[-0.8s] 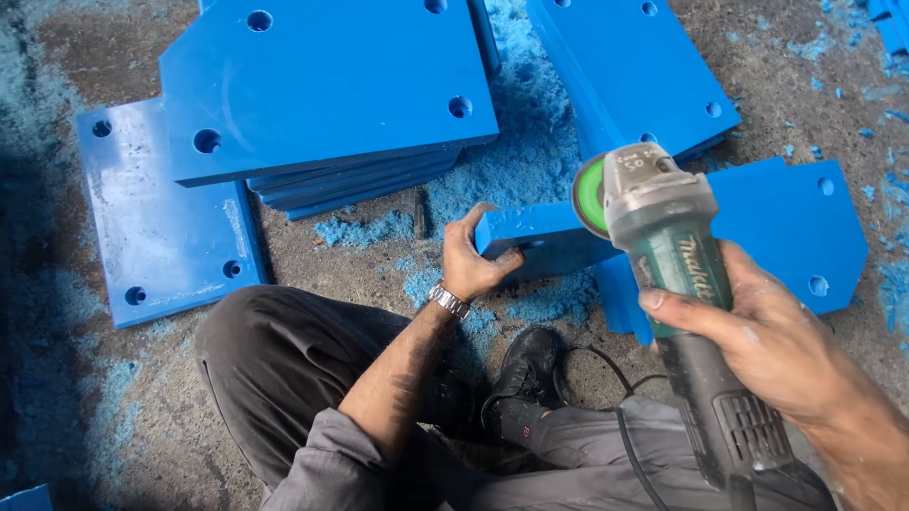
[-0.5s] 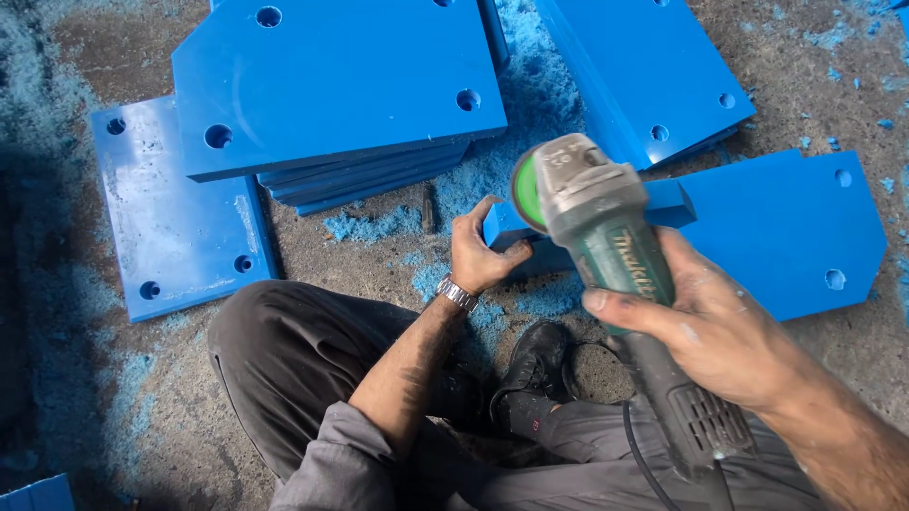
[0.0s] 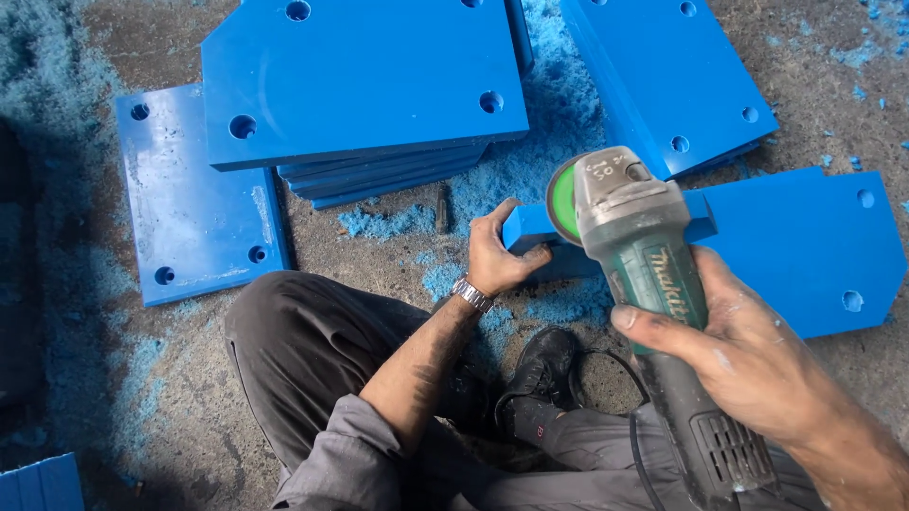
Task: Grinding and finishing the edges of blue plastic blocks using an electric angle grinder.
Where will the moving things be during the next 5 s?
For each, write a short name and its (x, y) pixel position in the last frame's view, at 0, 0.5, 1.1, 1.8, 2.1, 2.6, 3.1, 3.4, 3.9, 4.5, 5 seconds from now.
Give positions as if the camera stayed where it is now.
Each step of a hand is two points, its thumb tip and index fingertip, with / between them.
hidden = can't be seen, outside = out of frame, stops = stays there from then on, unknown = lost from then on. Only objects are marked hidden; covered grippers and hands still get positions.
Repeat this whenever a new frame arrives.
green Makita angle grinder: (662, 301) (637, 311) (686, 306) (813, 347) (797, 330) (653, 305) (815, 315) (804, 337) (775, 331) (704, 346) (668, 357)
blue plastic block with holes: (604, 238) (608, 241) (605, 243) (601, 248) (598, 249) (617, 241) (606, 243) (638, 241) (601, 210) (548, 195) (544, 194)
left hand: (545, 249)/(531, 218) (555, 251)/(539, 206) (547, 250)/(536, 223) (541, 249)/(534, 228) (544, 253)/(534, 229) (554, 251)/(543, 219) (544, 250)/(539, 222) (574, 243)/(618, 178) (637, 196)/(629, 136) (571, 227)/(573, 171) (569, 225)/(564, 175)
right hand: (621, 316)/(636, 276) (606, 330)/(611, 273) (655, 314)/(662, 278) (803, 336)/(787, 307) (780, 320)/(769, 293) (617, 309)/(628, 283) (815, 309)/(797, 296) (812, 328)/(779, 315) (767, 324)/(751, 309) (693, 342)/(685, 320) (653, 347)/(657, 326)

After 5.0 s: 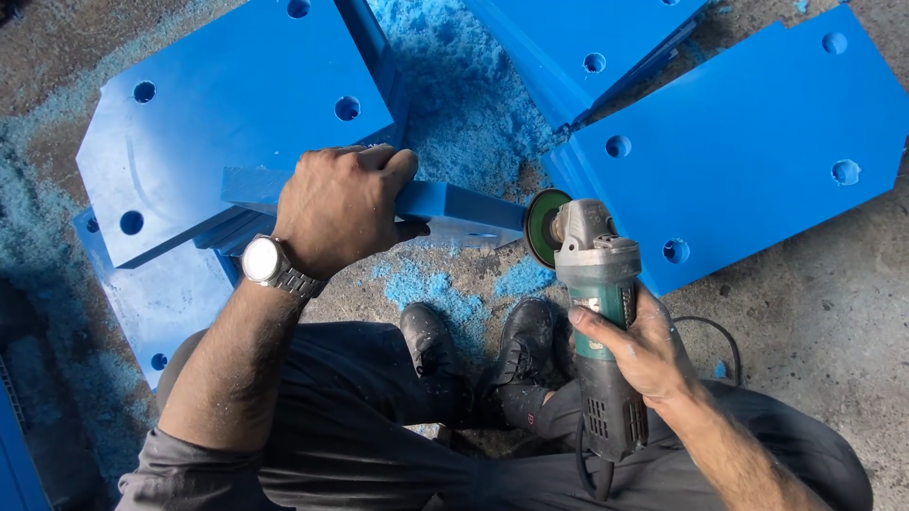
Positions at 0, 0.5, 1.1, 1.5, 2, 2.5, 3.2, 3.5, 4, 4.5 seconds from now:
green Makita angle grinder: (601, 321) (589, 316) (577, 304) (565, 296) (587, 303) (624, 294) (641, 311) (615, 302) (583, 298) (590, 298)
blue plastic block with holes: (384, 207) (374, 202) (374, 200) (372, 201) (376, 202) (368, 205) (442, 232) (393, 242) (377, 241) (365, 236)
left hand: (428, 228)/(397, 180) (425, 220)/(394, 177) (422, 216)/(391, 173) (423, 221)/(393, 174) (427, 220)/(394, 178) (469, 208)/(468, 177) (395, 237)/(351, 165) (315, 270)/(258, 244) (285, 285)/(234, 267) (302, 260)/(260, 231)
right hand: (577, 318)/(586, 288) (562, 317)/(571, 285) (547, 306)/(555, 271) (537, 299)/(546, 264) (563, 297)/(569, 274) (601, 287)/(610, 269) (623, 296)/(630, 277) (594, 293)/(601, 274) (560, 292)/(571, 272) (567, 289)/(579, 270)

